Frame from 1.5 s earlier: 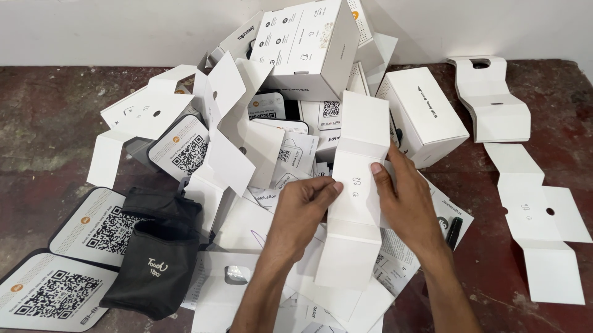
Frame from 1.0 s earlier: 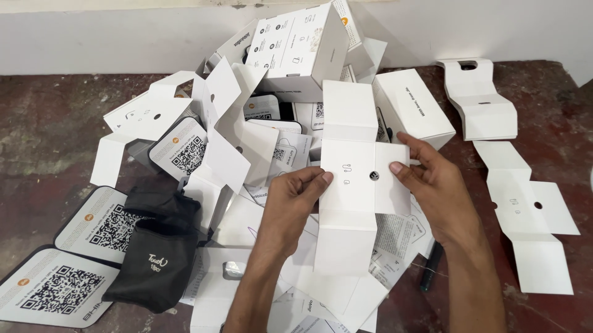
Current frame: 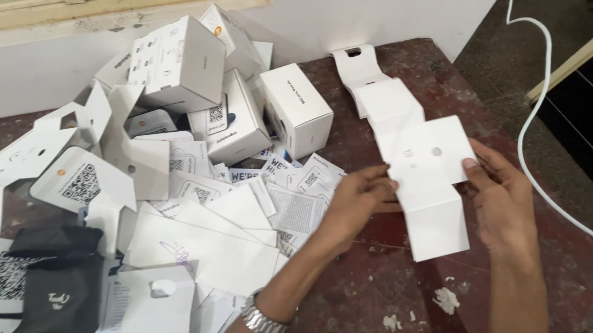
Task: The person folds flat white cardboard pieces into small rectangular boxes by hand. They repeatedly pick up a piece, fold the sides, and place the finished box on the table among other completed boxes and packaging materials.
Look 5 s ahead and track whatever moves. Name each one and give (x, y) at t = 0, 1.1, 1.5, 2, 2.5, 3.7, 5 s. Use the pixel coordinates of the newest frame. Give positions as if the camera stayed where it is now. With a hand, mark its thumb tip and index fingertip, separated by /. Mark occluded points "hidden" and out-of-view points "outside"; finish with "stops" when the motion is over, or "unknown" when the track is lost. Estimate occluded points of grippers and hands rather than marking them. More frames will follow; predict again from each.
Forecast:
white cardboard insert with round hole: (414, 159) (415, 168) (415, 172) (413, 174) (413, 167) (408, 168) (408, 168)
white cardboard insert with handle slot: (156, 303) (156, 303) (156, 303) (156, 303) (156, 303) (246, 159) (211, 184)
left hand: (393, 185)/(387, 168) (405, 171)/(383, 146) (398, 163)/(392, 144) (402, 172)/(387, 142) (374, 198)/(383, 149) (250, 211)/(196, 150) (140, 164)/(151, 149)
right hand: (466, 164)/(464, 147) (443, 165)/(452, 148) (439, 168)/(448, 151) (434, 170)/(450, 152) (394, 161)/(396, 135) (260, 127)/(264, 123) (223, 177)/(228, 167)

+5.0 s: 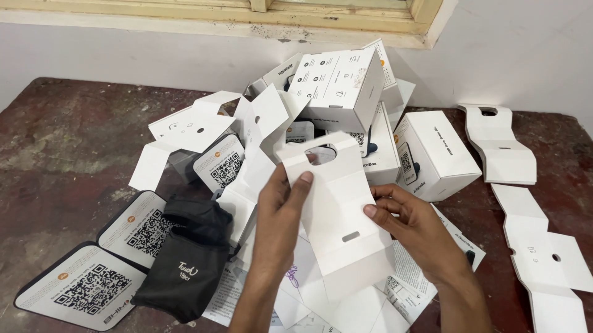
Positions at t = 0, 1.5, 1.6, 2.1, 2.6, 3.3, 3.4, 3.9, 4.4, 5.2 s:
white cardboard insert with handle slot: (338, 208) (577, 221) outside (515, 142) (508, 141) (497, 137) stops
white cardboard insert with round hole: (257, 143) (257, 143) (257, 143) (257, 143) (257, 143) (257, 143) (257, 143) (250, 145) (315, 141) (337, 172)
left hand: (309, 176)/(312, 162) (508, 223)/(507, 191) (531, 224)/(535, 199) (517, 199)/(491, 163) (509, 192)/(493, 161) (464, 233)/(487, 183) (418, 221)/(432, 169) (226, 172)/(216, 137) (281, 151)/(292, 151) (326, 174)/(327, 162)
right hand: (365, 209)/(362, 198) (556, 257)/(587, 229) (574, 228)/outside (506, 141)/(532, 136) (511, 158)/(524, 152) (492, 189)/(500, 162) (444, 201)/(450, 174) (254, 182)/(268, 164) (341, 194)/(344, 182) (337, 189)/(360, 164)

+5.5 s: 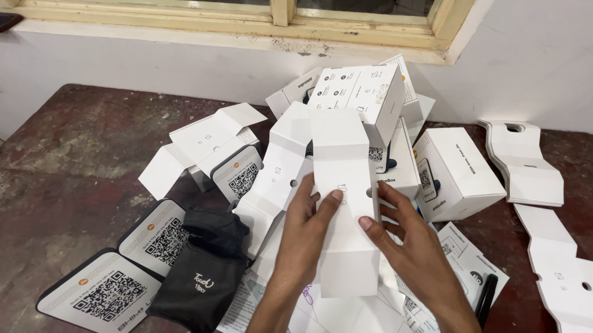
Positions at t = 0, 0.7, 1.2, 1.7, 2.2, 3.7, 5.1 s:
white cardboard insert with round hole: (345, 196) (392, 210) (386, 211) (386, 209) (390, 209) (367, 210) (367, 222)
white cardboard insert with round hole: (278, 174) (278, 174) (282, 176) (284, 180) (302, 165) (362, 209) hidden
left hand: (340, 195)/(340, 179) (314, 192)/(318, 174) (290, 194)/(262, 167) (287, 218)/(265, 161) (316, 208)/(274, 152) (360, 210)/(359, 207) (353, 197)/(361, 196)
right hand: (359, 215)/(380, 187) (419, 217)/(425, 212) (415, 214)/(421, 211) (413, 212)/(422, 209) (416, 212)/(423, 210) (401, 204)/(406, 188) (376, 211)/(386, 192)

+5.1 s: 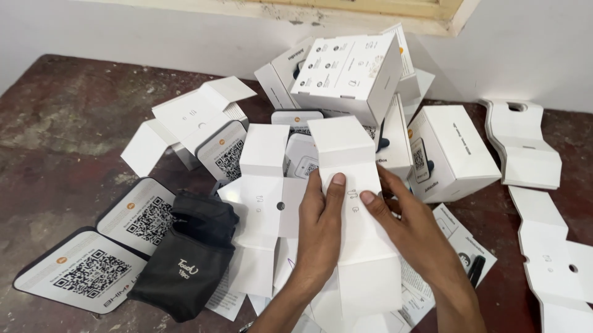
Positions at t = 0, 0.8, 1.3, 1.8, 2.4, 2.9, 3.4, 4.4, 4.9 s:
white cardboard insert with round hole: (356, 202) (347, 212) (347, 211) (352, 217) (358, 215) (345, 216) (331, 214) (337, 207) (381, 207)
left hand: (340, 177)/(350, 175) (335, 168)/(343, 166) (340, 172)/(339, 184) (344, 180)/(344, 202) (347, 184)/(347, 205) (336, 168)/(335, 188) (323, 163)/(339, 173) (298, 159)/(315, 155) (354, 193)/(338, 165)
right hand: (364, 191)/(377, 171) (353, 204)/(373, 165) (328, 229)/(370, 150) (326, 234)/(368, 155) (330, 224)/(359, 154) (331, 228)/(359, 155) (325, 215)/(352, 181) (342, 234)/(373, 181) (381, 221)/(414, 168)

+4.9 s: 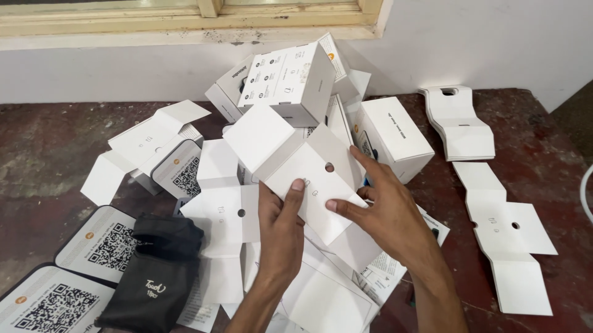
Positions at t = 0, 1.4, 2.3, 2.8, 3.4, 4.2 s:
white cardboard insert with round hole: (312, 188) (533, 230) (512, 235) (512, 236) (489, 218) (489, 218)
white cardboard insert with round hole: (222, 214) (222, 214) (222, 214) (222, 214) (222, 214) (230, 203)
left hand: (296, 181)/(285, 160) (504, 252)/(485, 226) (498, 265)/(482, 235) (496, 270)/(484, 238) (302, 198)/(302, 181) (219, 180)/(197, 163)
right hand: (325, 203)/(354, 153) (529, 276)/(571, 254) (501, 292)/(542, 264) (504, 286)/(547, 264) (339, 244)/(337, 224) (262, 206)/(271, 186)

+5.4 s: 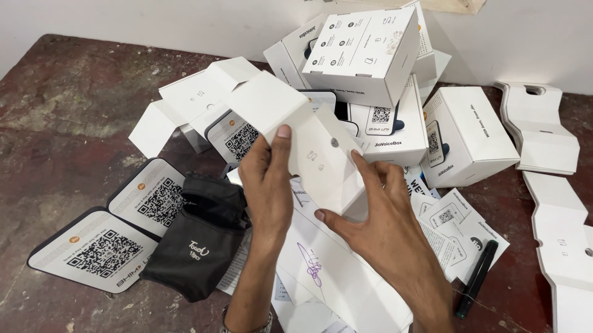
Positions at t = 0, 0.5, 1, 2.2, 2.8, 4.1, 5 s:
white cardboard insert with round hole: (317, 161) (355, 131) (344, 149) outside outside outside (566, 262)
left hand: (283, 129)/(300, 139) (294, 129)/(311, 118) (301, 139)/(311, 139) (545, 259)/(533, 242) (570, 274)/(542, 238) (561, 265)/(547, 221) (326, 190)/(317, 151)
right hand: (314, 216)/(358, 156) (356, 189)/(398, 142) (349, 196)/(392, 161) outside (586, 307)/outside (553, 319)/outside (352, 217)/(337, 194)

